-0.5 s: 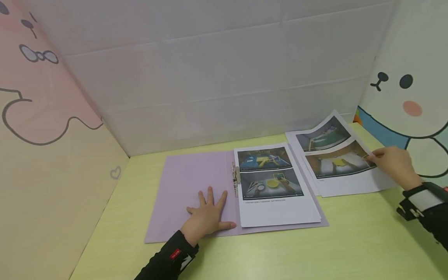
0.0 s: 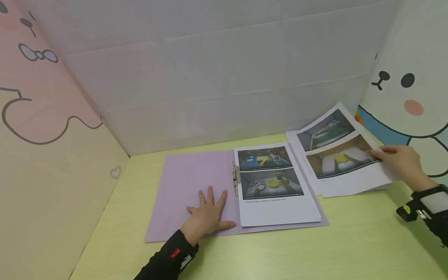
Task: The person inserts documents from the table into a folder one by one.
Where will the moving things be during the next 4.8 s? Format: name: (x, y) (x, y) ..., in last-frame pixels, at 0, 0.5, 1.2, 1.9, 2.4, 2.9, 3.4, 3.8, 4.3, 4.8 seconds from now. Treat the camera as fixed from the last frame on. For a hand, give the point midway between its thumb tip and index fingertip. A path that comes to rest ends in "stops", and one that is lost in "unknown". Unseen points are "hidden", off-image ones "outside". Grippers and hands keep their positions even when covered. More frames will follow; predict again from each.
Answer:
sheet with green and brown photos: (341, 152) (336, 149) (324, 152) (308, 158) (297, 163) (290, 166) (283, 170) (278, 174) (274, 179) (274, 179)
right hand: (376, 150) (377, 152) (361, 156) (343, 158) (328, 162) (319, 164) (311, 168) (306, 170) (301, 175) (299, 178)

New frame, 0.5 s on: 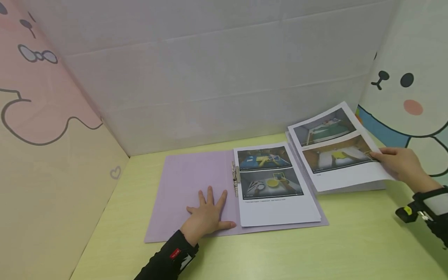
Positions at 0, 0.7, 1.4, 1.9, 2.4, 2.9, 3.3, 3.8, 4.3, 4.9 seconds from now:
sheet with green and brown photos: (335, 149) (324, 151) (308, 158) (296, 163) (290, 166) (283, 170) (278, 174) (274, 179) stops
right hand: (376, 152) (360, 156) (343, 158) (328, 162) (319, 164) (311, 167) (305, 170) (300, 175) (299, 178) (321, 171)

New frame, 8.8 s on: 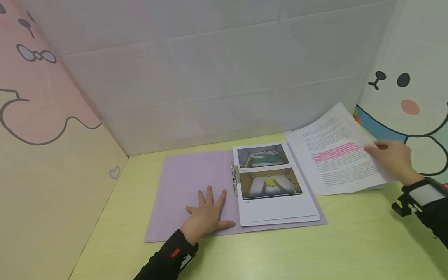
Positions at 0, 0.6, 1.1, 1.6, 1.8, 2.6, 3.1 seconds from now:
text sheet with pink highlighting: (339, 152) (339, 150) (332, 149) (322, 152) (318, 153) (307, 159) (301, 161)
right hand: (368, 146) (373, 148) (365, 148) (353, 150) (349, 151) (337, 154) (330, 156)

